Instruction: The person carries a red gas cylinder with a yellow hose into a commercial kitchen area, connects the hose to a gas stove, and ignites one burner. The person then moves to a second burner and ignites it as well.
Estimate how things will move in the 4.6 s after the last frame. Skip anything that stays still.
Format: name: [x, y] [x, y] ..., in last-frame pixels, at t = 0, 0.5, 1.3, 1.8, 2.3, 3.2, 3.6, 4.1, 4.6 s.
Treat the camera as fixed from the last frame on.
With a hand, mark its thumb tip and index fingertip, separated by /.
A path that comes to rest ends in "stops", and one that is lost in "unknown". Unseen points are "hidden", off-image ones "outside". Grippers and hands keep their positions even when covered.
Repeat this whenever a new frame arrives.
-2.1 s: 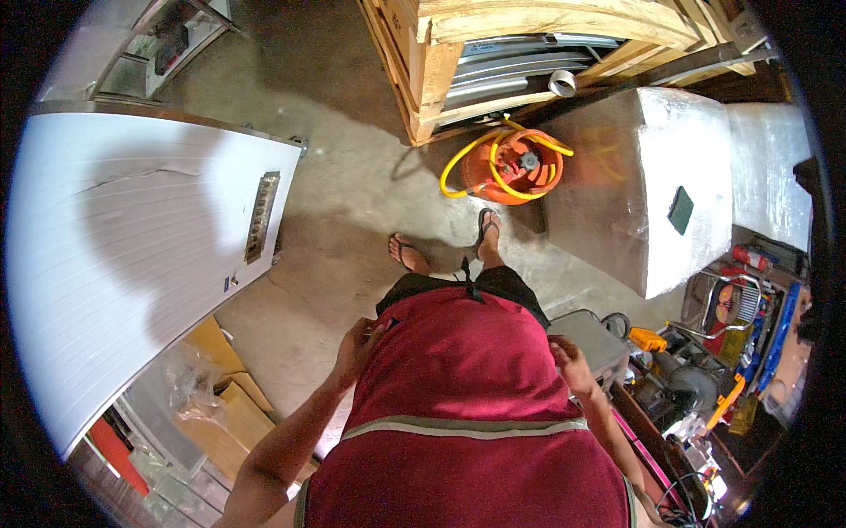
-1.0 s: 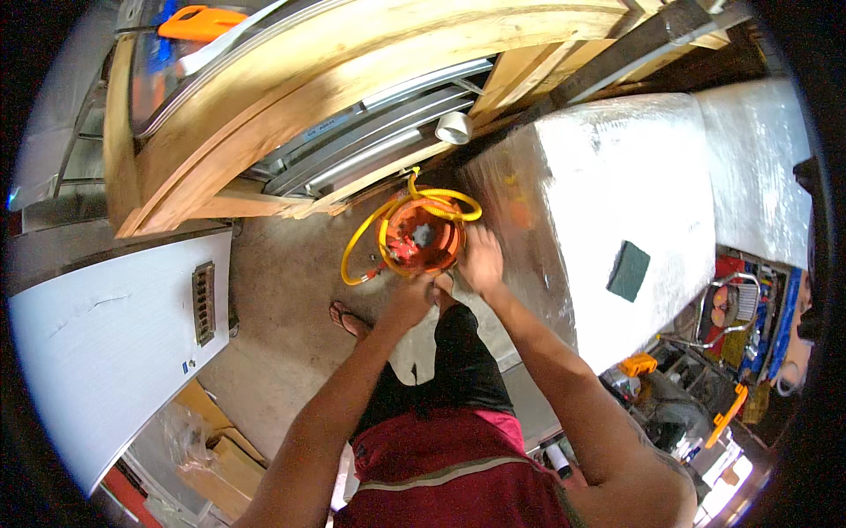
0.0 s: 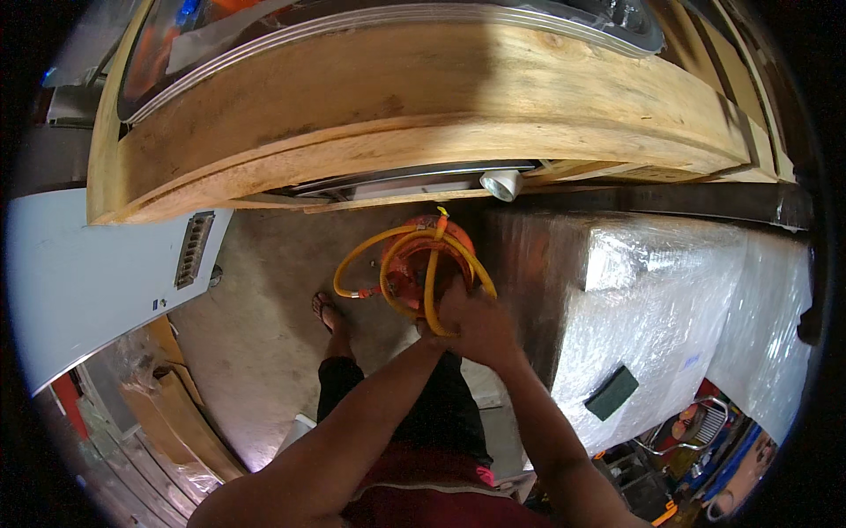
red gas cylinder: [423, 268] [394, 269] [255, 404] [241, 429] [238, 439] [221, 469] [225, 487] [231, 493] [231, 503]
yellow gas hose: [416, 244] [399, 247] [233, 389] [249, 440] [253, 451] [227, 474] [228, 492] [232, 498] [229, 507]
left hand: [474, 309]/[466, 294] [435, 306]/[428, 294] [245, 400]/[264, 396] [233, 441]/[240, 439] [245, 460]/[239, 453] [224, 487]/[220, 481] [224, 501]/[220, 495] [228, 508]/[223, 503] [238, 521]/[234, 517]
right hand: [445, 334]/[452, 313] [428, 336]/[439, 321] [275, 423]/[269, 409] [169, 365]/[175, 363] [122, 343]/[126, 341] [135, 464]/[136, 461] [137, 457]/[138, 456] [182, 527]/[183, 526] [189, 525]/[190, 523]

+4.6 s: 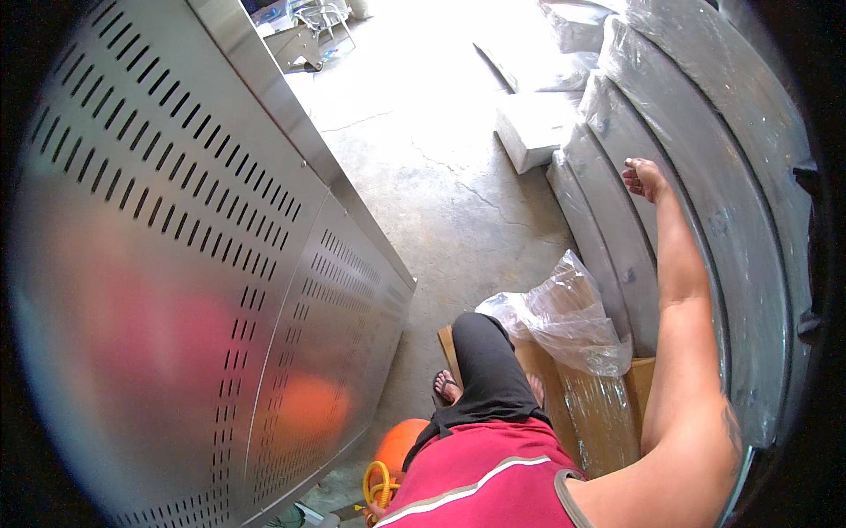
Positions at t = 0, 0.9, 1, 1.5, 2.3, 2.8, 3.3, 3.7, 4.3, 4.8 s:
red gas cylinder: [397, 455] [426, 371] [433, 353] [446, 285] [457, 264] [450, 201] [420, 131] [390, 105] [362, 57] [356, 36]
yellow gas hose: [377, 488] [414, 390] [423, 370] [448, 306] [460, 283] [450, 207] [418, 133] [386, 107] [354, 55] [352, 36]
left hand: [350, 464]/[364, 469] [406, 405]/[428, 406] [419, 385]/[443, 385] [456, 320]/[471, 321] [460, 293]/[467, 296] [448, 205]/[453, 214] [419, 128]/[425, 137] [390, 103]/[394, 110] [359, 52]/[359, 59] [352, 35]/[355, 37]
right hand: [627, 157]/[624, 162] [565, 51]/[562, 53] [575, 45]/[571, 46] [563, 34]/[558, 35] [514, 29]/[514, 34] [471, 31]/[472, 34] [455, 9]/[454, 12] outside/[465, 3] outside outside

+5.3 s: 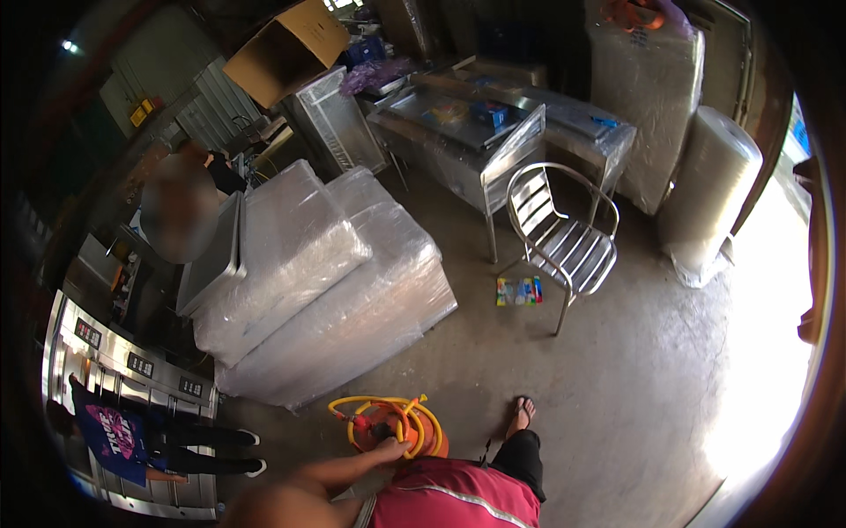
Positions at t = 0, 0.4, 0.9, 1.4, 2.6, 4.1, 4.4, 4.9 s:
red gas cylinder: [400, 430] [459, 405] [476, 395] [426, 413] [437, 397] [539, 202] [523, 167] [475, 114]
yellow gas hose: [387, 416] [457, 387] [477, 371] [424, 397] [407, 401] [487, 135] [479, 111] [427, 72]
left hand: [412, 443]/[403, 449] [467, 436]/[462, 435] [482, 432]/[476, 426] [451, 434]/[442, 441] [394, 421]/[397, 432] [459, 127]/[472, 141] [453, 104]/[467, 115] [413, 72]/[424, 79]
right hand: outside [700, 385]/[699, 387] [673, 366]/[672, 368] [650, 426]/[651, 420] [539, 396]/[542, 403] [669, 294]/[659, 307] [650, 249]/[648, 258] [571, 146]/[582, 163]

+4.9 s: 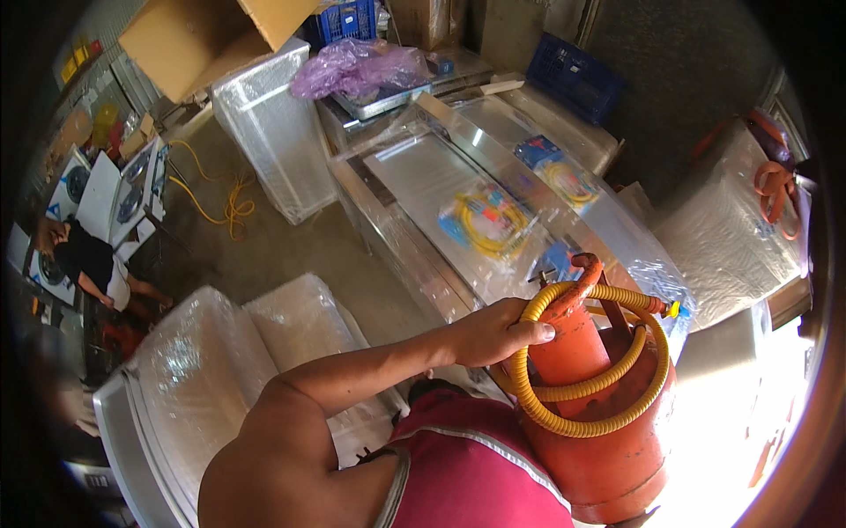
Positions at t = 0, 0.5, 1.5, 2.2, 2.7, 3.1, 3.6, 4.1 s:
red gas cylinder: [591, 396] [550, 335] [424, 197] [307, 149] [265, 178] [253, 212] [248, 229] [264, 225]
yellow gas hose: [590, 364] [501, 265] [338, 130] [236, 122] [202, 171] [199, 190] [221, 182] [249, 214]
left hand: [550, 337]/[555, 333] [449, 239]/[455, 253] [306, 129]/[319, 139] [218, 125]/[229, 131] [183, 182]/[194, 188] [187, 193]/[193, 202] [222, 182]/[223, 187] [259, 212]/[260, 219]
right hand: [661, 481]/[654, 468] [651, 413]/[642, 403] [596, 257]/[590, 261] [419, 100]/[423, 114] [334, 108]/[334, 121] [308, 169]/[305, 182] [304, 214]/[314, 218] [326, 229]/[335, 235]

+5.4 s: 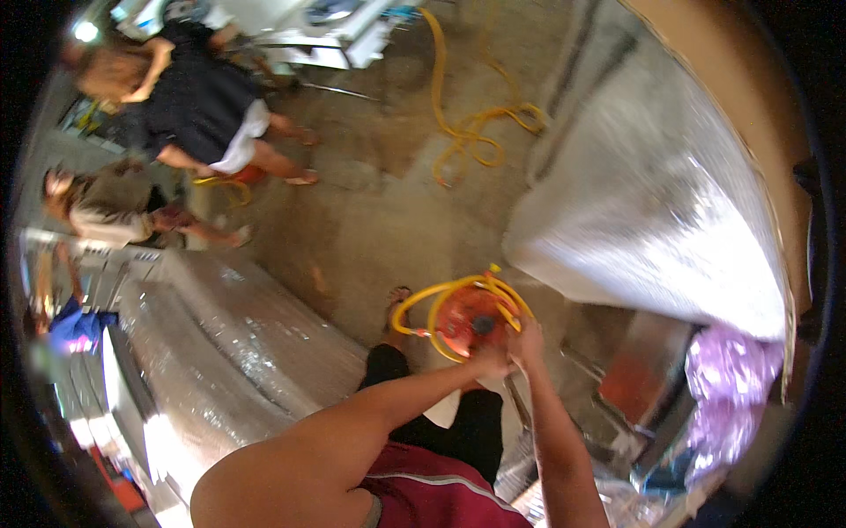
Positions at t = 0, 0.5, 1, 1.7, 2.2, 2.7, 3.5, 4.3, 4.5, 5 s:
yellow gas hose: [460, 290] [439, 305] [450, 292] [392, 290] [453, 364] [501, 207] [724, 10] hidden hidden [59, 119]
left hand: [514, 364]/[512, 351] [362, 362]/[357, 359] [370, 375]/[368, 369] [353, 310]/[346, 278] [467, 400]/[484, 384] [416, 184]/[406, 154] [377, 322]/[377, 289] [379, 281]/[373, 266] [361, 280]/[355, 262] [254, 342]/[254, 324]
right hand: [510, 328]/[519, 316] [501, 321]/[504, 310] [583, 313]/[585, 309] [429, 272]/[425, 261] outside/[453, 131] unknown

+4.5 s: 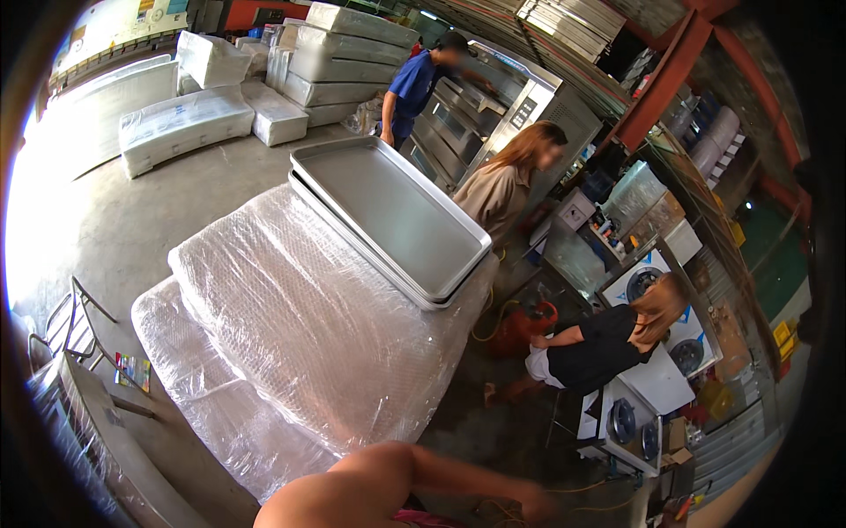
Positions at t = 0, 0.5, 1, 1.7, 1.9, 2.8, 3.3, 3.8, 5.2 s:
yellow gas hose: [683, 510] [684, 450] [653, 462] [629, 464] [628, 476] outside outside outside [554, 522]
left hand: [532, 527]/[533, 519] [533, 496]/[533, 488] [545, 495]/[546, 492] [548, 481]/[559, 470] [543, 483]/[555, 472] [489, 527]/[490, 523] [469, 508]/[467, 502] outside/[481, 527] [525, 451]/[518, 446]
right hand: [670, 514]/[672, 505] [670, 458]/[675, 445] [655, 440]/[651, 432] [636, 431]/[628, 421] [638, 447]/[632, 436] unknown

